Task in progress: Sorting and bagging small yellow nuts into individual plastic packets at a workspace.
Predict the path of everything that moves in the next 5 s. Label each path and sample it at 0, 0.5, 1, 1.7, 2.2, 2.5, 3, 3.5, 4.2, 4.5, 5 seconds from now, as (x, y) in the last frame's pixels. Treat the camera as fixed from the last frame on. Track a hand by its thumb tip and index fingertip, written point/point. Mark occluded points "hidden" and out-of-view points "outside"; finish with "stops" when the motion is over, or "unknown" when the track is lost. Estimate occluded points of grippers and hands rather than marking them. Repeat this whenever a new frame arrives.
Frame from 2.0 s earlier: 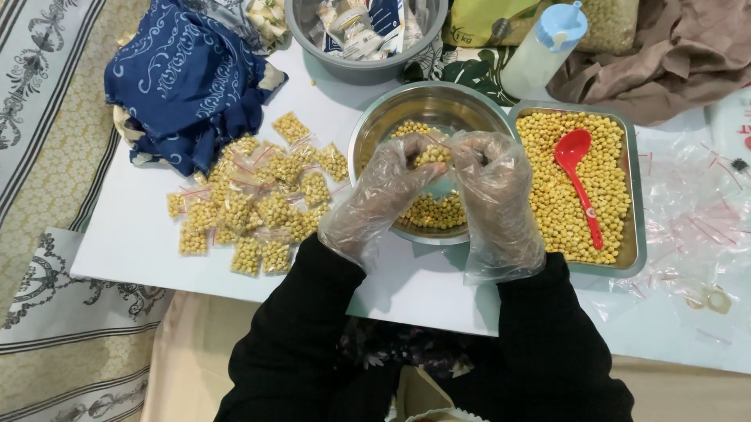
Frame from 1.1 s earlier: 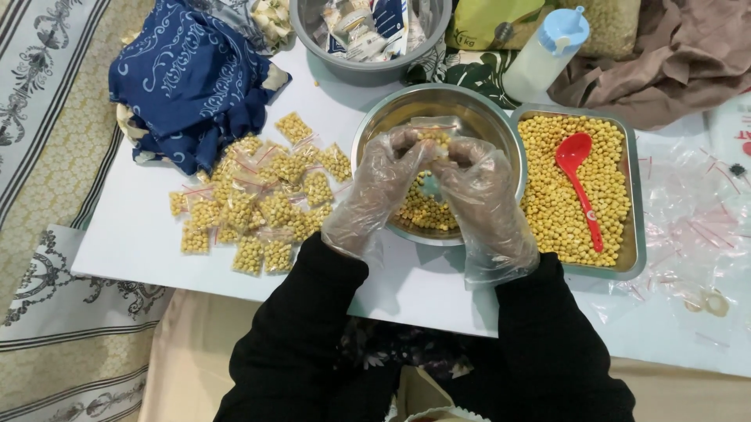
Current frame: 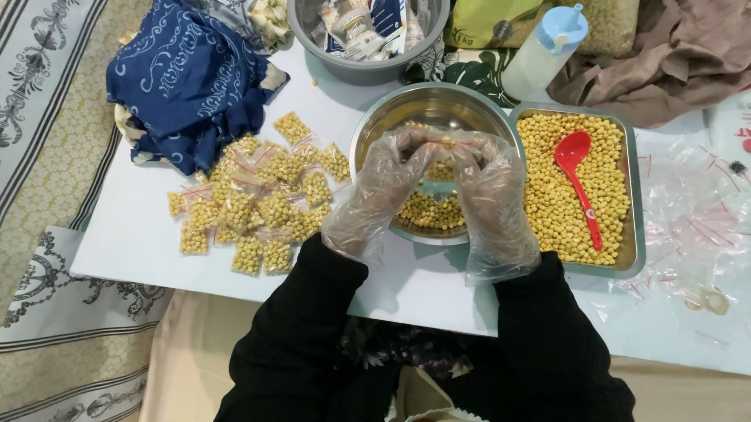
small clear zip packet of yellow nuts: (440, 162) (440, 164) (442, 166) (440, 171) (434, 171) (436, 171) (431, 168) (424, 166) (430, 168) (412, 158) (408, 158)
left hand: (438, 143)/(442, 141) (436, 145)/(439, 142) (436, 145)/(441, 146) (435, 150)/(438, 153) (433, 151)/(436, 155) (434, 155)/(439, 157) (427, 146)/(432, 152) (429, 141)/(424, 156) (435, 146)/(435, 144) (430, 149)/(427, 133) (439, 152)/(427, 126)
right hand: (450, 142)/(446, 143) (452, 140)/(450, 158) (452, 144)/(452, 163) (437, 150)/(440, 157) (435, 155)/(441, 158) (442, 156)/(441, 158) (437, 152)/(442, 152) (421, 152)/(434, 146) (432, 153)/(433, 155) (407, 175)/(416, 179) (418, 179)/(423, 188)

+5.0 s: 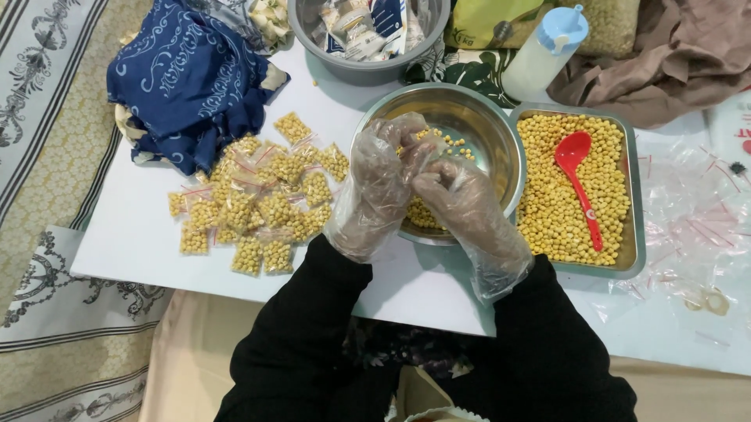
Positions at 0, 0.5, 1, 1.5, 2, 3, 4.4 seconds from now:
small clear zip packet of yellow nuts: (408, 157) (411, 159) (421, 165) (422, 167) (428, 174) (457, 159) (461, 176)
left hand: (439, 150)/(427, 124) (448, 156)/(430, 128) (434, 165)/(438, 141) (431, 135)/(426, 121) (434, 140)/(432, 128) (464, 180)/(455, 176) (461, 159)/(455, 152)
right hand: (418, 178)/(423, 187) (420, 179)/(429, 195) (418, 191)/(421, 211) (449, 159)/(441, 164) (433, 155)/(434, 159) (452, 147)/(463, 144) (475, 138)/(485, 137)

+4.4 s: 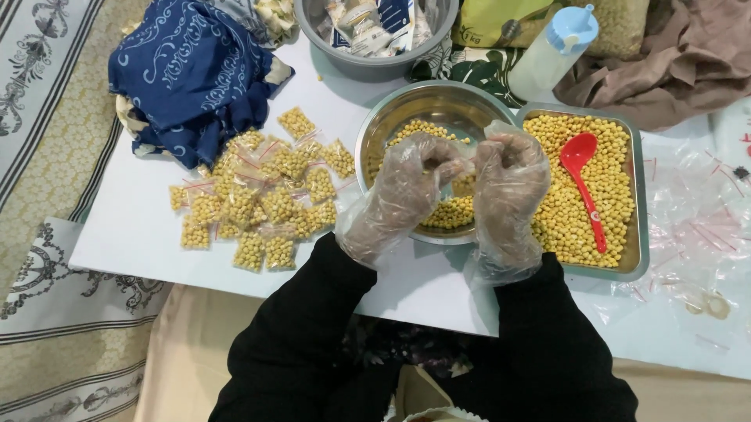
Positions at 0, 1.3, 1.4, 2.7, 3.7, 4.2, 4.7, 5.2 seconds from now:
small clear zip packet of yellow nuts: (464, 176) (470, 185) (472, 182) (438, 169) (439, 167) (444, 167) (394, 177) (277, 168)
left hand: (464, 159)/(458, 152) (471, 193)/(472, 191) (470, 188)/(469, 187) (446, 140)/(441, 154) (441, 145)/(435, 148) (449, 151)/(440, 153) (379, 160)/(377, 165) (273, 169)/(267, 165)
right hand: (479, 138)/(488, 137) (480, 141)/(490, 146) (467, 129)/(486, 158) (452, 145)/(449, 147) (456, 148)/(452, 156) (446, 154)/(448, 157) (385, 159)/(387, 158) (277, 149)/(277, 143)

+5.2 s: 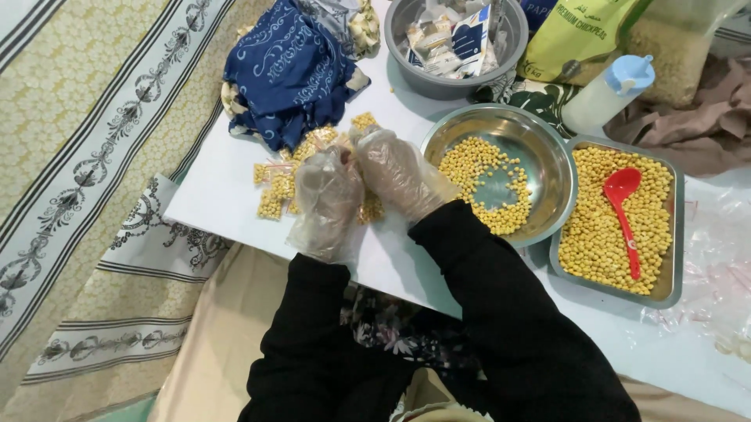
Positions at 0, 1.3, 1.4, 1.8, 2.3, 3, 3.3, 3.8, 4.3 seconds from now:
small clear zip packet of yellow nuts: (349, 168) (370, 181) stops
small clear zip packet: hidden hidden hidden hidden outside (514, 169) (508, 172) (515, 181) (507, 183)
left hand: (353, 165)/(349, 161) outside outside outside outside (523, 176)/(505, 170) (504, 182)/(509, 177) (509, 175)/(509, 175) (496, 174)/(490, 176)
right hand: (361, 148)/(358, 144) outside outside outside outside (541, 162)/(532, 165) (524, 179)/(513, 174) (536, 175)/(527, 161) (532, 172)/(524, 163)

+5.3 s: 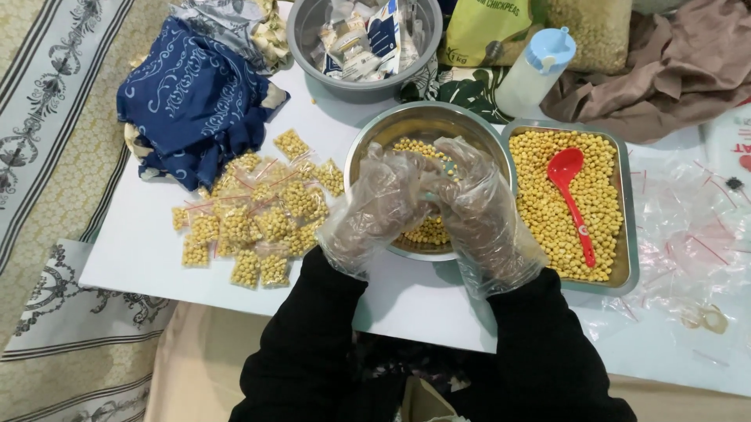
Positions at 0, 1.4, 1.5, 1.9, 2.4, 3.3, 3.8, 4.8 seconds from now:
small clear zip packet: (429, 185) (408, 167) (403, 167) (404, 171) (417, 184) (426, 195) stops
left hand: (424, 203)/(439, 180) (396, 162)/(383, 137) (414, 150)/(393, 144) (409, 161)/(403, 140) (421, 176)/(419, 160) (428, 188)/(415, 177) (442, 183)/(416, 180) (436, 186)/(421, 182)
right hand: (417, 186)/(423, 168) (441, 185)/(420, 175) (432, 211)/(412, 207) (428, 179)/(420, 155) (452, 193)/(433, 188) (439, 183)/(437, 176) (436, 198)/(425, 194) (447, 198)/(444, 193)

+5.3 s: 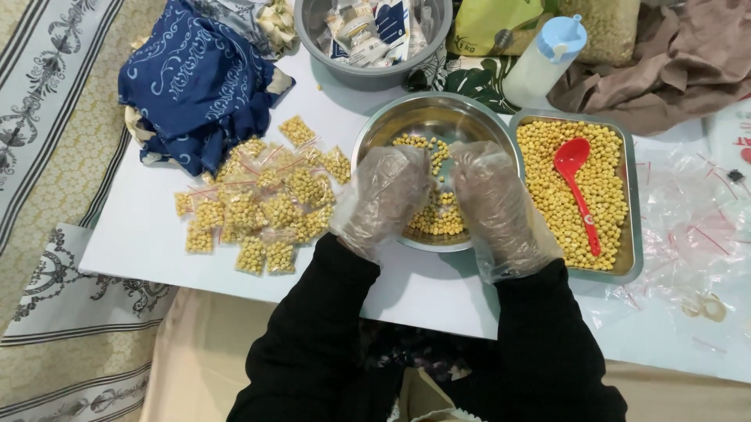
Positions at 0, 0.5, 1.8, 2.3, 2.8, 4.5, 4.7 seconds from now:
left hand: (422, 175)/(418, 164) (445, 181)/(425, 177) (442, 179)/(431, 171) (435, 174)/(423, 167) (435, 174)/(427, 180) (446, 174)/(429, 170) (451, 178)/(434, 182)
right hand: (451, 172)/(455, 163) (454, 193)/(451, 181) (445, 185)/(440, 180) (434, 173)/(441, 167) (471, 186)/(460, 183) (454, 185)/(449, 180) (449, 168)/(441, 170)

